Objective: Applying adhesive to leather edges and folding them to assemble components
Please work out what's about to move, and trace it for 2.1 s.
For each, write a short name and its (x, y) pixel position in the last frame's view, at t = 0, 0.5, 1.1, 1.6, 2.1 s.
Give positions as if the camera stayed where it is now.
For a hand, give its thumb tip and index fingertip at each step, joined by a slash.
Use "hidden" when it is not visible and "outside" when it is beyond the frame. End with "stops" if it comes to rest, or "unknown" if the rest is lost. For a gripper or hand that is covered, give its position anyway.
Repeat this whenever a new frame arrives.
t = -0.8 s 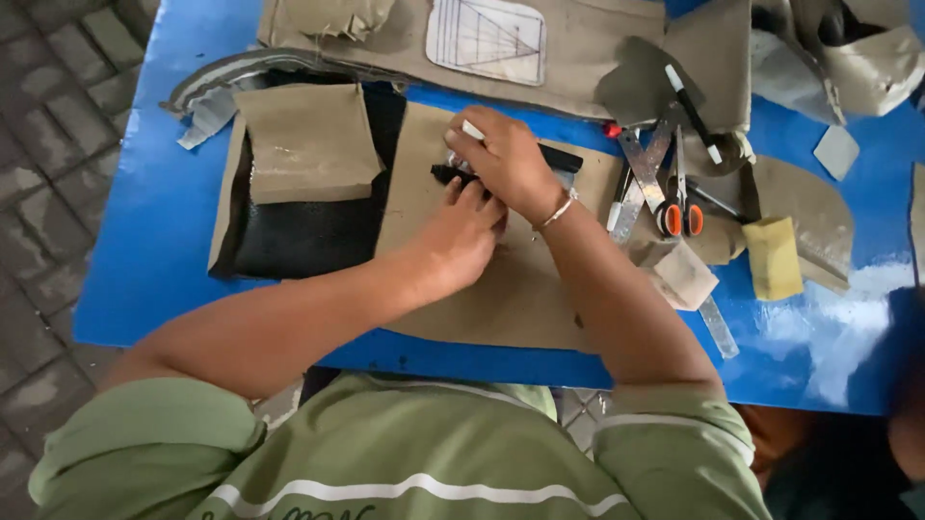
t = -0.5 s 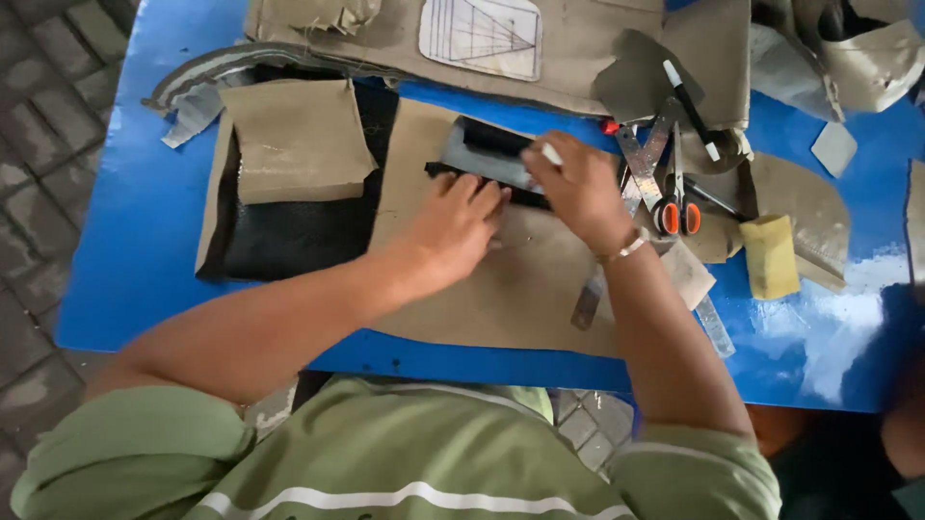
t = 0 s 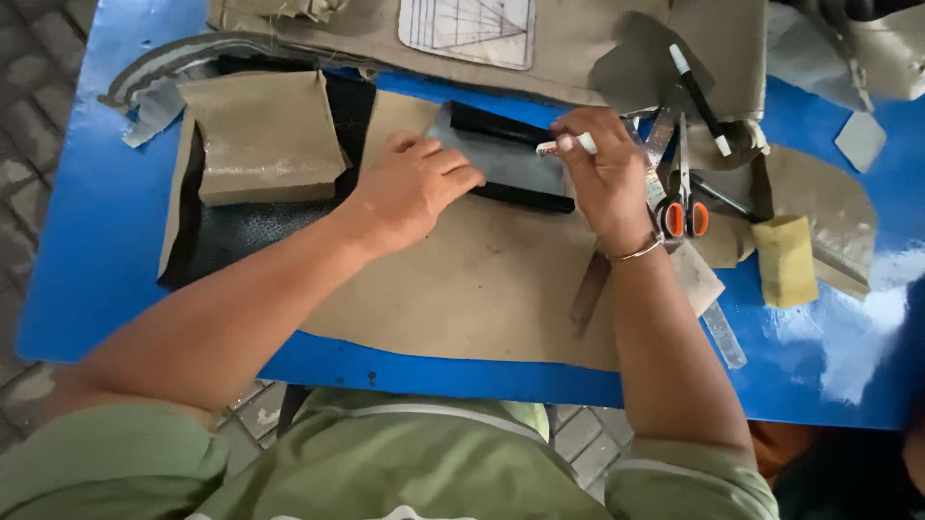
white marking pen: (569, 144) (556, 158) (548, 144) (546, 147) (546, 165)
left hand: (451, 181)/(463, 188) (456, 187)/(454, 198) (450, 216)/(473, 198) (456, 199)/(470, 191) (458, 210)/(458, 219)
right hand: (561, 133)/(554, 129) (541, 152)/(539, 149) (539, 151)/(532, 139) (539, 150)/(532, 142) (529, 163)/(530, 158)

